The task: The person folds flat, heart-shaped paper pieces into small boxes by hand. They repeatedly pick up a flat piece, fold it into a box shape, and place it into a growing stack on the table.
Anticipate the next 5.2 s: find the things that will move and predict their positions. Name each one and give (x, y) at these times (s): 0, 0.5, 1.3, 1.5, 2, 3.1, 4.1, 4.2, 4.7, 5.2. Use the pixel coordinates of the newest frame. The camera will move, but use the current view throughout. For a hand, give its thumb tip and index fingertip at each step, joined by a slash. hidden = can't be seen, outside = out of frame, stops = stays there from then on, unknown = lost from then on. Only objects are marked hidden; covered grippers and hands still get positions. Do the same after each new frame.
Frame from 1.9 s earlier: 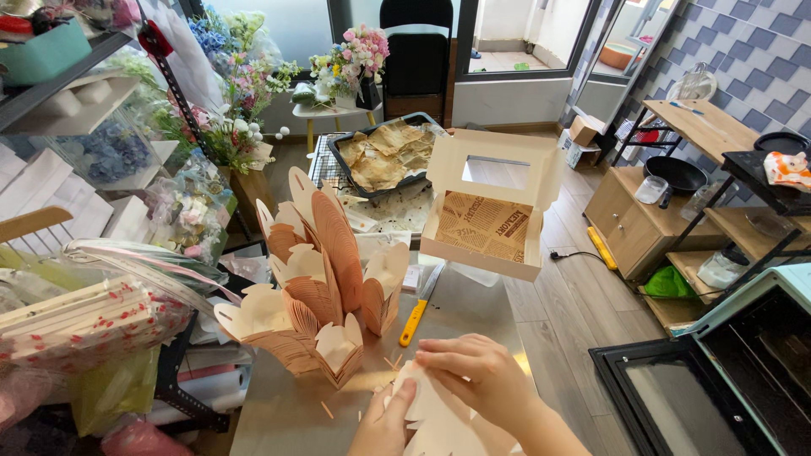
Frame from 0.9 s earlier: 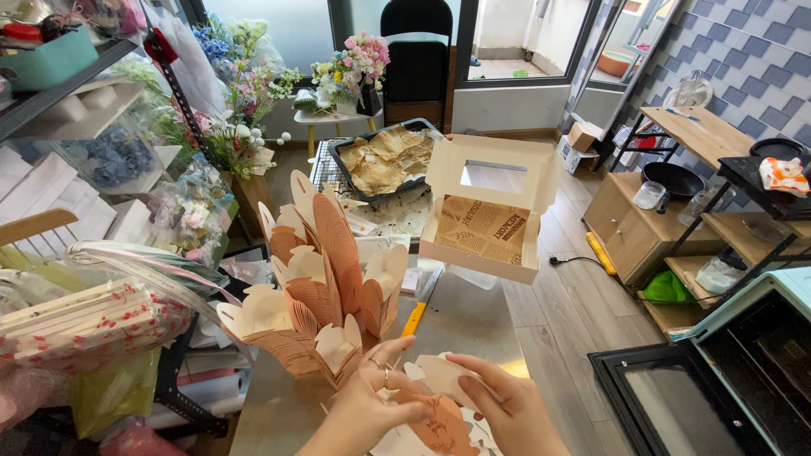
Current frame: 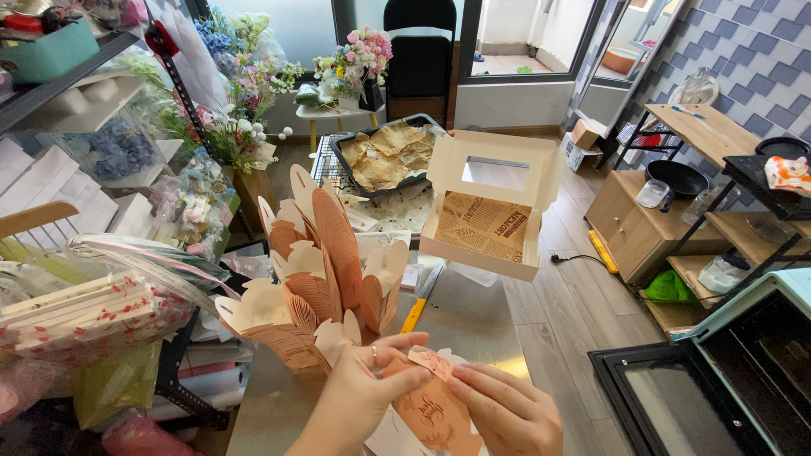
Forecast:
peach paper favor box: (432, 405) (425, 395) (420, 422) (428, 422) (433, 425) (419, 431) (400, 414) (374, 402) (330, 336) (330, 352)
left hand: (418, 376)/(425, 374) (414, 375)/(412, 343) (429, 401)/(419, 383) (427, 398)/(429, 387) (437, 409)/(419, 394) (412, 415)/(386, 425) (420, 437)/(399, 386) (381, 411)/(376, 373) (365, 438)/(353, 423) (357, 439)/(351, 439)
right hand: (469, 401)/(459, 378) (463, 414)/(457, 374) (443, 402)/(459, 401) (441, 393)/(450, 383) (450, 392)/(432, 381) (436, 429)/(425, 405) (424, 416)/(417, 373) (415, 422)/(413, 368) (360, 341)/(324, 317) (343, 350)/(332, 340)

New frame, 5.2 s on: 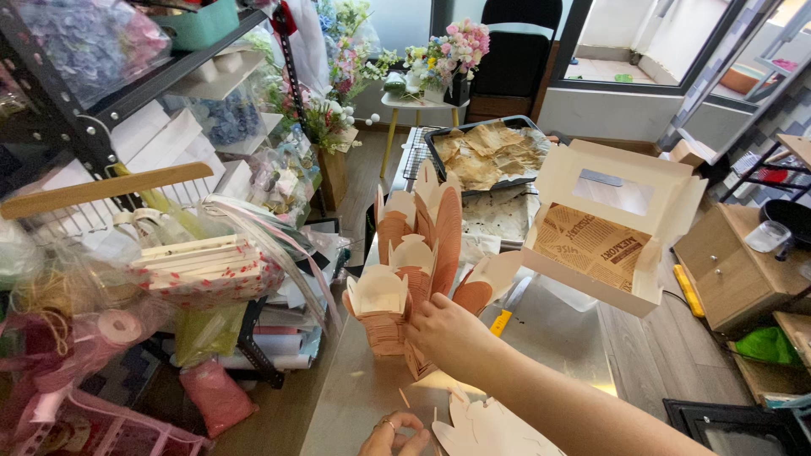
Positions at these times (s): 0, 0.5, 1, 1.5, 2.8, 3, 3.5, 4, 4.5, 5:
peach paper favor box: (422, 345) (441, 331) stops
peach paper favor box: (488, 431) (488, 431) (488, 431) (504, 422) (548, 451) (498, 366) (485, 393) (478, 383) (480, 378) (508, 387)
left hand: (424, 432)/(416, 431) (404, 405)/(396, 397) (453, 434)/(444, 433) outside/(480, 443) (524, 420)/(533, 424) (499, 391)/(498, 370) (500, 410)/(484, 379) (501, 407)/(495, 390) (502, 417)/(504, 403) (498, 419)/(513, 409)
right hand: (436, 346)/(426, 333) (489, 353)/(486, 328) (529, 449)/(575, 403) (535, 423)/(561, 380) (565, 433)/(553, 417) (544, 423)/(528, 402) (546, 396)/(543, 392) (550, 401)/(546, 381) (539, 392)/(546, 385) (546, 383)/(537, 371)

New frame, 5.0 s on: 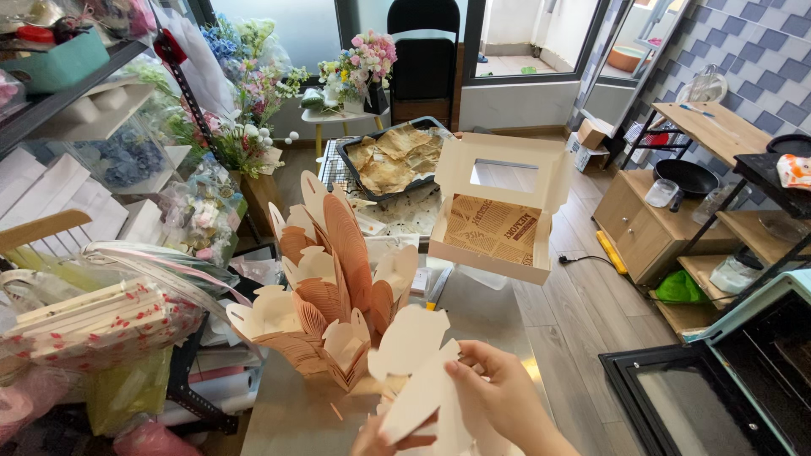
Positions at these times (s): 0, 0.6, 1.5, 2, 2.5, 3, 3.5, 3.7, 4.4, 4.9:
peach paper favor box: (424, 377) (432, 403) (425, 382) (448, 414) (448, 424) (439, 410) (426, 415) (427, 418) (417, 419) (422, 455)
left hand: (420, 411)/(437, 397) (407, 390)/(423, 386) (355, 365)/(377, 361) (412, 442)/(432, 402) outside/(438, 447) (429, 402)/(424, 391) (412, 389)/(416, 395) (412, 394)/(418, 389) (399, 392)/(406, 369) (426, 434)/(408, 426)
right hand: (448, 366)/(443, 356) (432, 370)/(434, 357) (481, 375)/(487, 343) (475, 383)/(467, 374) (475, 386)/(462, 390) (480, 396)/(473, 368) (467, 422)/(466, 406) (465, 415)/(463, 400) (472, 451)/(451, 377) (437, 442)/(457, 433)

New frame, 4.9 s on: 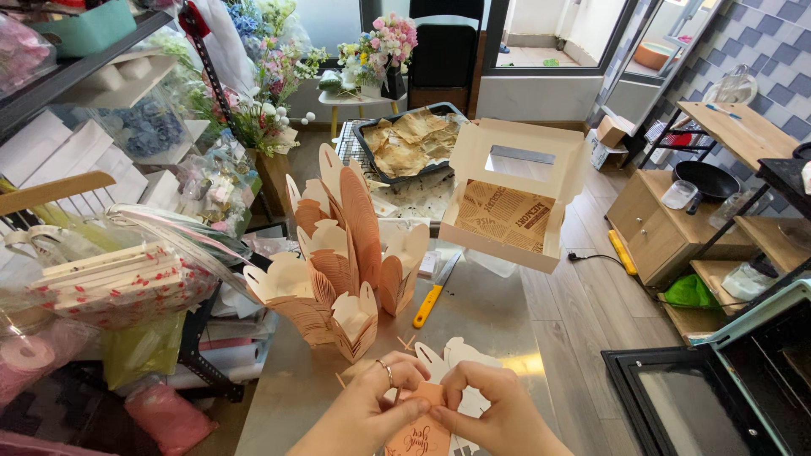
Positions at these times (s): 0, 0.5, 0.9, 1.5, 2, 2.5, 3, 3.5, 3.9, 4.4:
peach paper favor box: (419, 428) (423, 416) (426, 399) (418, 395) (353, 304) (342, 318) (361, 319) stops
left hand: (426, 404)/(408, 397) (418, 397)/(414, 392) (433, 410)/(407, 391) (419, 403)/(399, 403) (335, 372)/(325, 362) (325, 386)/(314, 378) (350, 375)/(337, 366) (347, 375)/(324, 363) (389, 406)/(378, 389) (418, 405)/(382, 354)
right hand: (436, 413)/(456, 406) (448, 394)/(457, 361) (439, 387)/(430, 363) (435, 388)/(426, 381) (380, 333)/(356, 291) (358, 316)/(328, 305) (381, 344)/(360, 326) (472, 394)/(501, 349) (482, 377)/(501, 357) (497, 354)/(491, 342)

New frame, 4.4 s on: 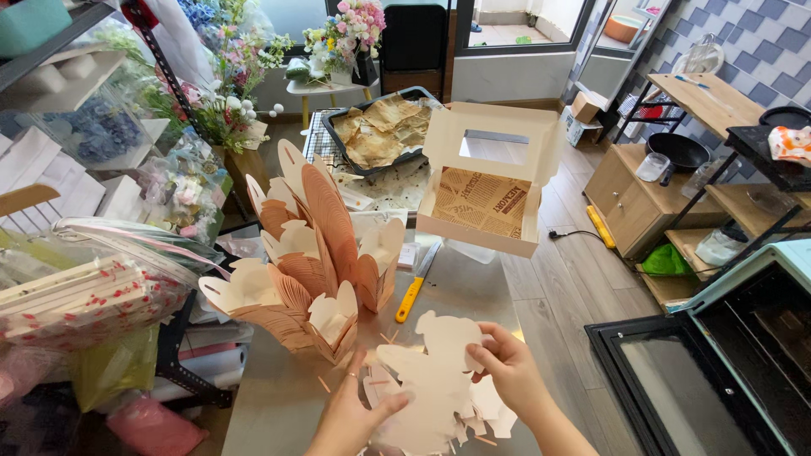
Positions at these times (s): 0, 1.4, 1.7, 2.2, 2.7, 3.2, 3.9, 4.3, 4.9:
peach paper favor box: (428, 383) (390, 335) (373, 325) (374, 337) (412, 346) (415, 379) (391, 373) (392, 378) (402, 378)
left hand: (397, 402)/(358, 352) (386, 346)/(387, 335) (377, 341)/(378, 331) (398, 364)/(384, 340) (383, 356)/(379, 329) (389, 364)/(376, 331) (381, 361)/(385, 344) (387, 363)/(390, 355) (386, 362)/(389, 340)
right hand: (473, 344)/(467, 332) (438, 357)/(444, 340) (438, 364)/(446, 343) (435, 344)/(433, 338) (463, 333)/(464, 325) (424, 402)/(425, 368) (407, 349)/(412, 346) (392, 340)/(396, 333) (435, 355)/(426, 323)

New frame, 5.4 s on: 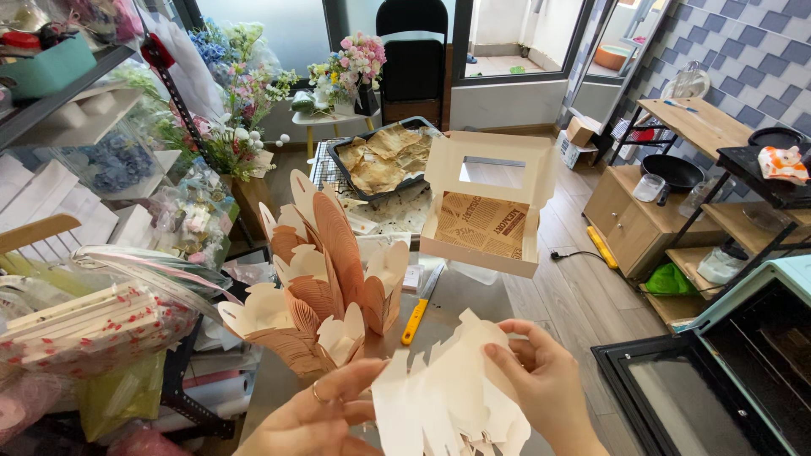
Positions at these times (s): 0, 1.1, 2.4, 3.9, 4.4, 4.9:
peach paper favor box: (441, 390) (412, 421) (410, 405) (412, 431) (409, 412) (402, 419)
left hand: (344, 423)/(387, 365) (397, 390)/(403, 389) (393, 400)/(388, 368) (411, 404)/(397, 401) (424, 427)/(383, 411) (404, 421)/(376, 408)
right hand: (493, 349)/(498, 332) (455, 398)/(458, 387) (432, 385)/(450, 379) (426, 405)/(420, 393) (421, 413)/(412, 398) (417, 423)/(403, 407)

